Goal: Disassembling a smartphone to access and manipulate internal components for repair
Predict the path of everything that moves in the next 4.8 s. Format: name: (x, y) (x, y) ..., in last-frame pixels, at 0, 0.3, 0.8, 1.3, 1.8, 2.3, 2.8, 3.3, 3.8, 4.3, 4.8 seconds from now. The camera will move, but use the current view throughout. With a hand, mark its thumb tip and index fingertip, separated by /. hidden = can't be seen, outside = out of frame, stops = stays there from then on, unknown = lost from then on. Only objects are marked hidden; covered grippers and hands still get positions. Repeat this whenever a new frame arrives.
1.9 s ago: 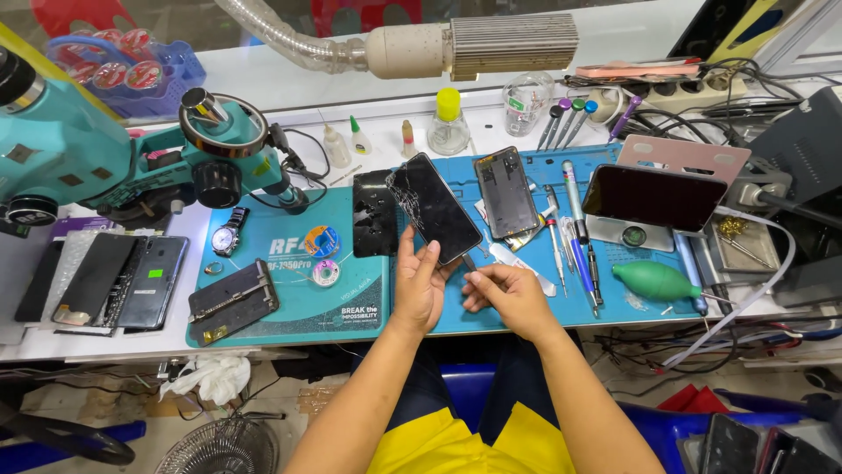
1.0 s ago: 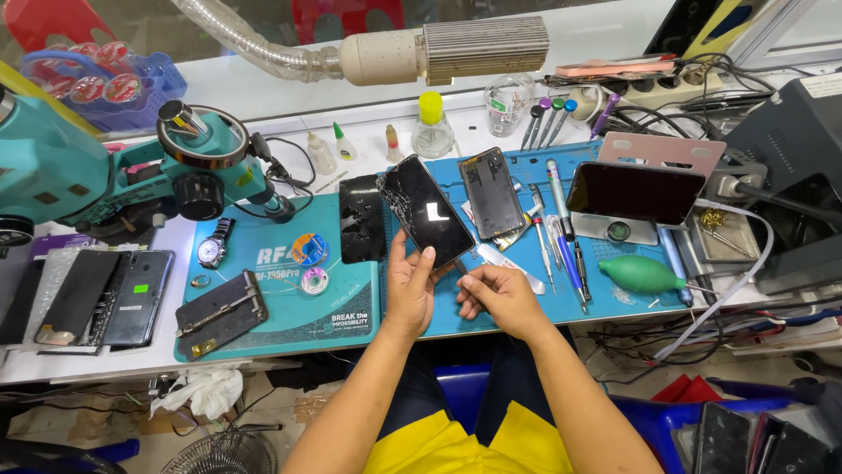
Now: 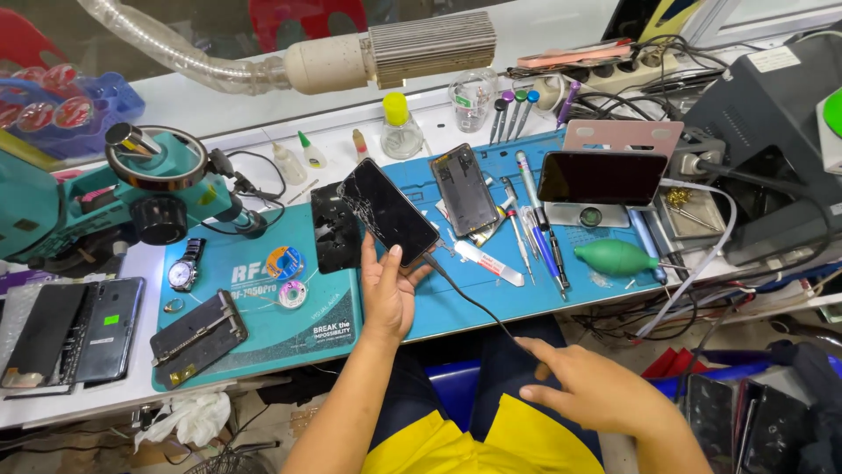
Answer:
black charging cable: (471, 302) (482, 308) (469, 323) (445, 289) (441, 272) (442, 272) (444, 271) (441, 272) (441, 274) (444, 270) (441, 278)
left hand: (396, 250)/(372, 227) (401, 251)/(374, 229) (402, 250)/(378, 227) (399, 255)/(381, 229) (405, 251)/(380, 223) (411, 254)/(383, 223) (413, 253)/(387, 225) (411, 254)/(386, 226) (409, 252)/(385, 224) (405, 252)/(386, 226) (394, 251)/(393, 232)
right hand: (524, 390)/(514, 339) (540, 408)/(531, 345) (507, 457)/(492, 379) (461, 308)/(458, 289) (447, 279)/(441, 285) (449, 280)/(443, 287) (451, 280)/(444, 287) (449, 281)/(442, 288) (449, 282)/(443, 289) (451, 279)/(446, 284) (448, 288)/(447, 289)

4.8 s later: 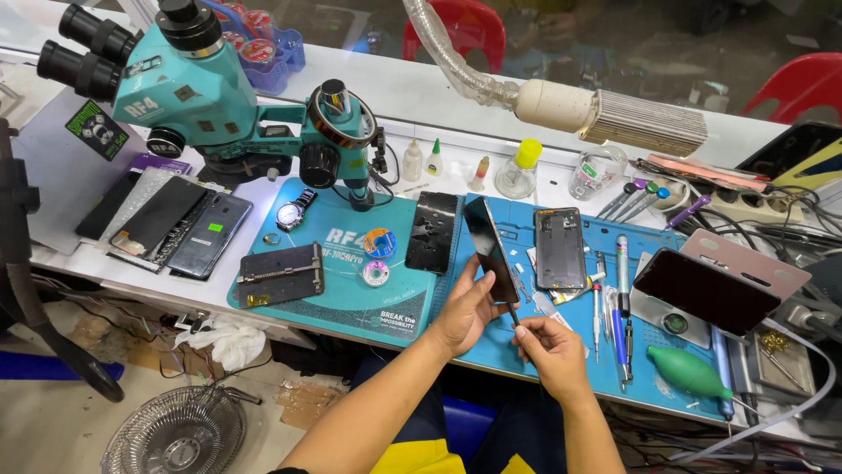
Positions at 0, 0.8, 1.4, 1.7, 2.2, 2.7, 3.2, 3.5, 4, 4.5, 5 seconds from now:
cracked smartphone with exposed battery: (491, 250) (476, 265) (486, 262) (488, 260) (491, 260) (495, 258) (498, 258) (498, 258) stops
left hand: (493, 276)/(494, 258) (503, 280)/(507, 258) (510, 283)/(505, 267) (510, 282)/(501, 263) (494, 276)/(500, 259) (501, 278)/(502, 259) (507, 283)/(508, 263) (508, 283)/(509, 264) (511, 287)/(512, 268) (508, 285)/(507, 267) (514, 289)/(514, 273)

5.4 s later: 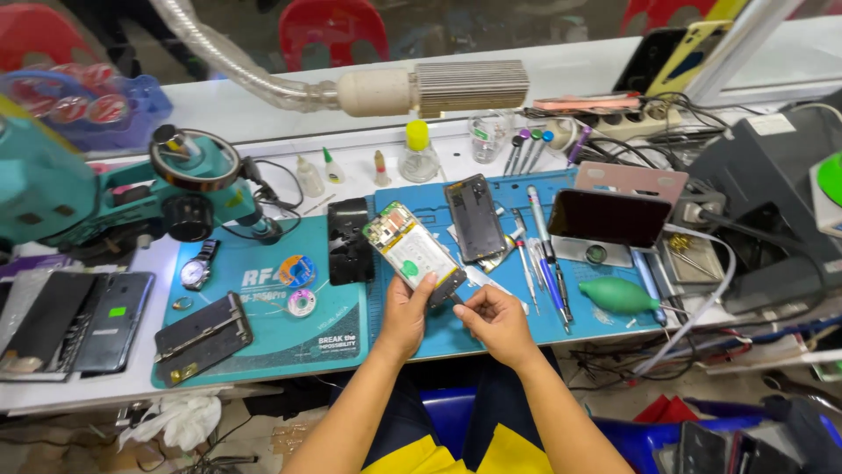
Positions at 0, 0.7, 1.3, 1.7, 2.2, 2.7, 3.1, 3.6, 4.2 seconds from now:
cracked smartphone with exposed battery: (413, 253) (427, 258) (453, 252) (409, 264) (433, 279) (442, 280) (440, 279) (445, 280) (447, 281)
black charging cable: (457, 302) (468, 323) (479, 346) (469, 356) (455, 370) stops
left hand: (434, 273)/(427, 258) (434, 280)/(425, 242) (436, 277)/(427, 253) (425, 274)/(437, 249) (435, 281)/(456, 283) (443, 281)/(460, 290) (447, 277)/(461, 288) (454, 282)/(464, 298) (454, 283)/(455, 307)
right hand: (457, 309)/(465, 307) (448, 305)/(448, 279) (475, 293)/(473, 271) (419, 321)/(421, 301) (440, 258)/(437, 244) (441, 255)/(441, 247) (443, 257)/(466, 225) (455, 254)/(452, 248) (461, 252)/(450, 256)

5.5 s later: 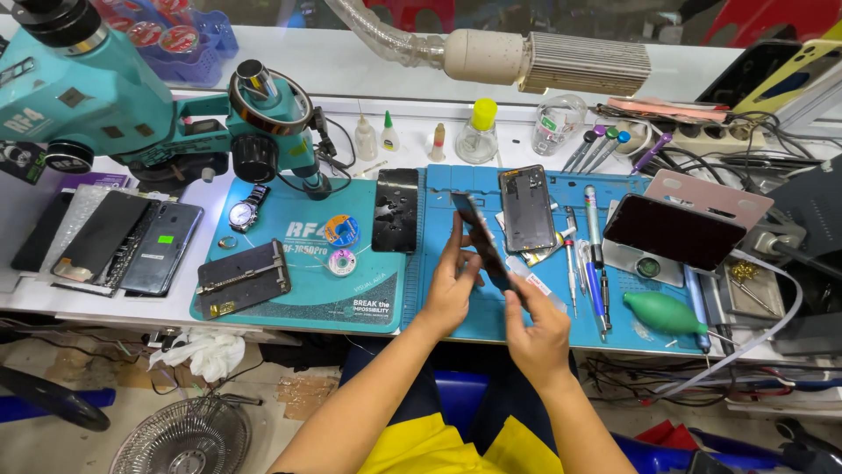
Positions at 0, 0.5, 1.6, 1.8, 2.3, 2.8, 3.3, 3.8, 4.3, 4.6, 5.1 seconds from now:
cracked smartphone with exposed battery: (484, 245) (505, 240) (506, 242) (493, 242) (455, 247) (458, 246) (447, 242) (448, 244) (462, 251) stops
black charging cable: hidden (520, 322) (520, 324) (513, 318) (493, 302) (500, 308) (494, 312) hidden hidden hidden (473, 389)
left hand: (469, 257)/(461, 222) (484, 264)/(474, 232) (486, 267)/(476, 233) (483, 260)/(476, 228) (453, 245)/(466, 224) (462, 248)/(473, 227) (453, 230)/(470, 231) (453, 229)/(468, 232) (467, 239)/(480, 245) (461, 238)/(474, 245) (468, 239)/(480, 246)
right hand: (510, 293)/(508, 276) (537, 282)/(526, 270) (536, 284)/(525, 270) (514, 292)/(513, 277) (499, 305)/(506, 301) (488, 304)/(495, 297) (477, 303)/(478, 296) (464, 338)/(462, 339) (493, 290)/(482, 281) (490, 292)/(479, 295) (487, 300)/(474, 292)

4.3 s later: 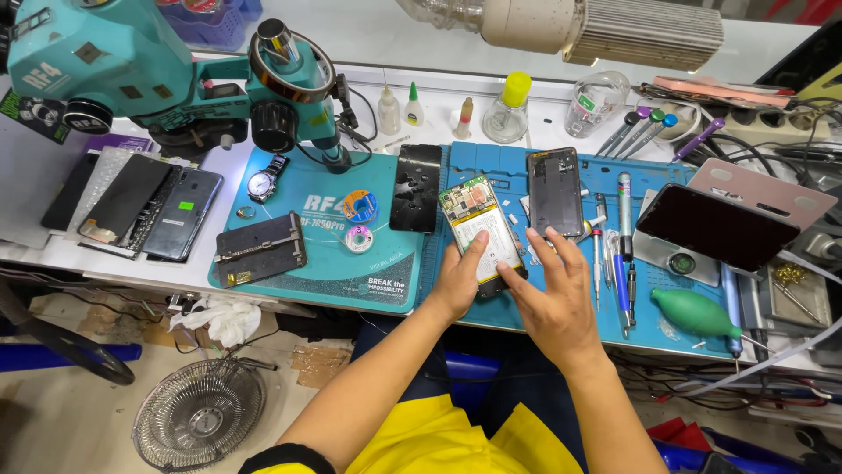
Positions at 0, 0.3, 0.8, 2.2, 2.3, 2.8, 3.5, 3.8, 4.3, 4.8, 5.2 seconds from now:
cracked smartphone with exposed battery: (483, 234) (478, 233) (480, 232) (445, 216) (444, 220) (440, 217) (443, 216) (446, 216) (448, 215) (448, 216) (446, 208)
silver precision screwdriver with red cap: (597, 265) (597, 265) (597, 265) (598, 250) (595, 249) (613, 263) (525, 245) (526, 243) (540, 246) (534, 241) (529, 237)
left hand: (489, 222)/(502, 229) (483, 221)/(496, 229) (490, 222)/(502, 230) (431, 212)/(477, 210) (429, 214)/(475, 207) (429, 212)/(459, 188) (442, 212)/(458, 183) (449, 213)/(462, 184) (454, 213)/(459, 182) (457, 213)/(461, 182) (466, 213)/(470, 192)
right hand: (513, 277)/(503, 267) (510, 279)/(498, 281) (506, 287)/(493, 278) (597, 273)/(600, 268) (589, 271)/(594, 268) (596, 265)/(649, 234) (525, 248)/(541, 257) (523, 243)/(538, 252) (544, 242)/(558, 254) (515, 231)/(534, 245) (512, 232)/(531, 236)

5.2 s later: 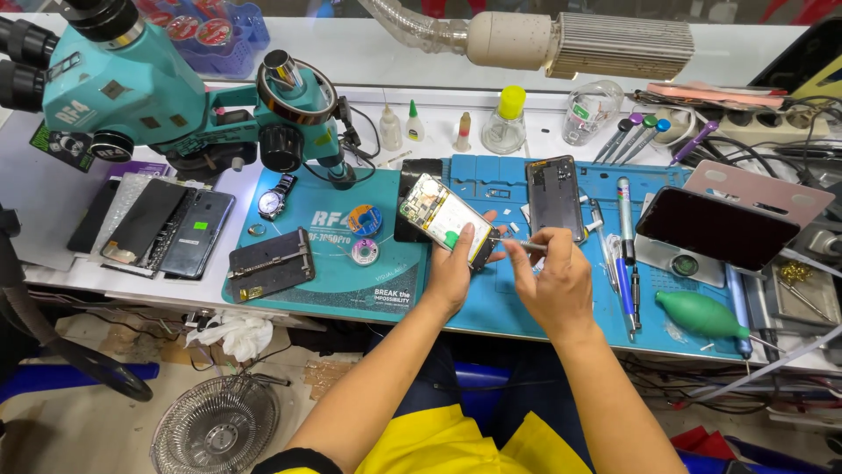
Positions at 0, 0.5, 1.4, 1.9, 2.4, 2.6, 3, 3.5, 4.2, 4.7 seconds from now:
cracked smartphone with exposed battery: (449, 221) (454, 218) (451, 217) (452, 217) (453, 217) (454, 217) (449, 217) (461, 218) stops
silver precision screwdriver with red cap: (528, 246) (527, 242) (536, 242) (538, 242) (542, 239) (543, 237) (544, 245) (540, 252) (540, 242) (540, 242)
left hand: (468, 225)/(471, 205) (478, 233)/(465, 209) (479, 235)/(462, 208) (479, 235)/(463, 208) (479, 235)/(463, 208) (480, 235)/(464, 208) (477, 231)/(468, 209) (494, 232)/(478, 209) stops
right hand: (511, 242)/(530, 246) (518, 250)/(539, 247) (541, 241)/(552, 247) (542, 236)/(552, 244) (548, 233)/(556, 242) (548, 232)/(556, 242) (552, 243)/(560, 251) (548, 249)/(557, 257) (548, 240)/(555, 248) (549, 234)/(557, 246)

